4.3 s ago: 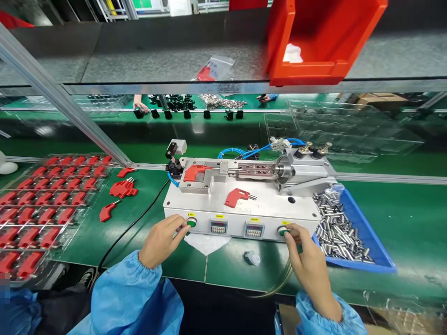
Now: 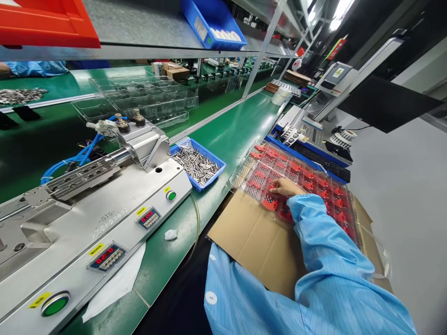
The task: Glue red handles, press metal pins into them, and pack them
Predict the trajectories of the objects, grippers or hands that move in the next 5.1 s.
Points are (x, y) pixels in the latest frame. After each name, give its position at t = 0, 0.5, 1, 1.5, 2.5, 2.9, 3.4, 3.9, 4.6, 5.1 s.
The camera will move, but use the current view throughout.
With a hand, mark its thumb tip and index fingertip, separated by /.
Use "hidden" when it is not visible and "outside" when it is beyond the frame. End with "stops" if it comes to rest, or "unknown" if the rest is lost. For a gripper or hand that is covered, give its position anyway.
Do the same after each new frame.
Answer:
red plastic handle: (273, 188) (184, 240) (119, 287) (120, 279) stops
white glue bottle: (171, 234) (171, 234) (171, 234) (167, 227) (163, 239) (164, 239) (163, 240) stops
right hand: (270, 190)/(274, 191) (191, 236)/(183, 242) (165, 231)/(161, 216) (155, 236)/(159, 233) (149, 245)/(158, 246) (150, 245)/(159, 247) stops

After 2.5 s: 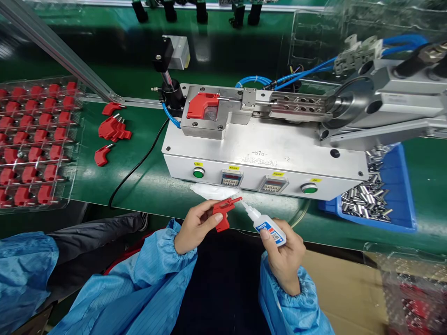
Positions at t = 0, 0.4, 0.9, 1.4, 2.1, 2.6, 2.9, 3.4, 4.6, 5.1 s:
red plastic handle: (223, 212) (223, 213) (223, 212) (224, 214) (223, 214) (223, 214) (222, 215) (220, 216) (205, 213) (209, 206)
white glue bottle: (267, 228) (267, 229) (267, 229) (267, 230) (267, 231) (266, 231) (268, 231) (276, 221) (268, 217) (268, 217)
small metal pin: hidden hidden hidden hidden hidden hidden hidden hidden (406, 193) (258, 105)
left hand: (225, 211)/(228, 203) (225, 212)/(228, 205) (225, 212)/(228, 204) (226, 213)/(228, 206) (224, 214)/(227, 208) (224, 214)/(228, 207) (222, 212)/(229, 211) (220, 213)/(222, 201) (211, 213)/(210, 204) (213, 207)/(217, 200)
right hand: (261, 223)/(260, 229) (261, 224)/(260, 229) (261, 225)/(258, 228) (261, 226)/(258, 226) (260, 227)/(259, 228) (259, 227)/(258, 230) (260, 227)/(259, 230) (270, 224)/(266, 215) (379, 190)/(389, 200) (262, 105)/(256, 112)

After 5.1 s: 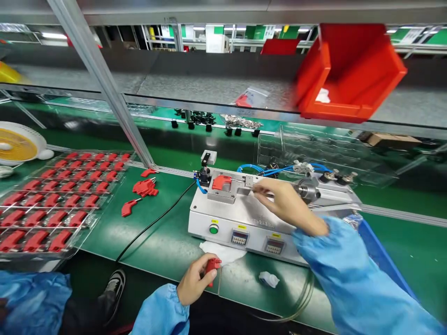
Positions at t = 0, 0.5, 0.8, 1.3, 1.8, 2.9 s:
red plastic handle: (221, 182) (221, 182) (220, 182) (220, 181) (223, 149) (255, 214)
red plastic handle: (212, 268) (218, 270) (218, 267) (217, 265) (217, 262) (224, 180)
small metal pin: (251, 190) (235, 178) hidden hidden hidden hidden
left hand: (217, 268)/(219, 262) (218, 271)/(221, 266) (218, 270)/(221, 263) (219, 269)/(216, 262) (218, 266)/(217, 260) (225, 193)/(225, 182)
right hand: (254, 191)/(251, 193) (240, 181)/(234, 180) (229, 179)/(225, 179) (231, 179)/(226, 178) (234, 151)/(230, 150) (308, 256)/(301, 249)

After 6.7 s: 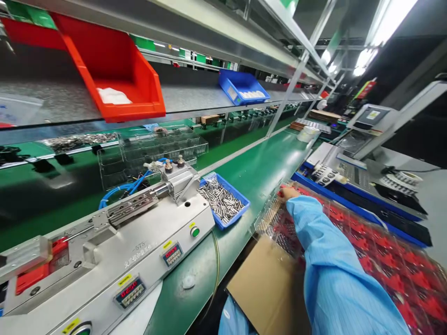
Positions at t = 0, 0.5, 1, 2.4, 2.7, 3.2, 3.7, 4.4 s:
red plastic handle: (281, 194) (283, 190) (225, 246) (131, 314) stops
white glue bottle: (189, 282) (189, 282) (189, 282) (183, 270) (183, 270) (183, 271) (182, 271) (183, 261)
right hand: (272, 181)/(276, 183) (282, 186)/(284, 190) (242, 236)/(236, 237) (172, 272)/(180, 279) (172, 272)/(181, 279) (172, 271)/(180, 278) (173, 272)/(180, 278) (176, 268)/(174, 263)

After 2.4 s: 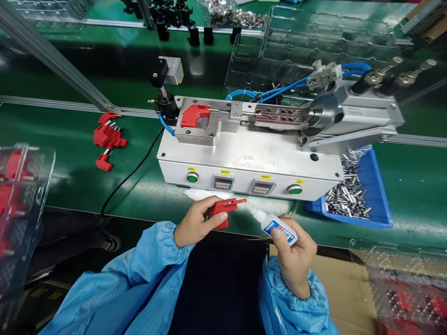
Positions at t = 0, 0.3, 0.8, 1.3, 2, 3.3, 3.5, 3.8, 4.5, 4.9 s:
red plastic handle: (223, 210) (223, 210) (223, 211) (223, 210) (222, 210) (202, 213) (203, 213) (206, 212) (211, 206) (211, 206)
white glue bottle: (277, 227) (277, 228) (277, 228) (277, 228) (275, 218) (262, 215) stops
small metal pin: hidden hidden hidden hidden hidden (357, 188) (387, 194) (374, 177) (221, 101) (224, 103)
left hand: (228, 211)/(231, 207) (228, 212)/(232, 206) (228, 212)/(232, 206) (228, 212)/(232, 205) (227, 209)/(226, 201) (207, 213)/(205, 203) (207, 213)/(207, 203) (211, 212)/(210, 203) (211, 208)/(215, 199) (211, 208)/(214, 200)
right hand: (271, 222)/(269, 230) (272, 221)/(270, 231) (272, 221)/(270, 230) (271, 221)/(269, 230) (268, 218)/(263, 209) (353, 193)/(352, 186) (384, 197)/(387, 192) (376, 180)/(368, 173) (231, 100)/(220, 103) (231, 105)/(225, 111)

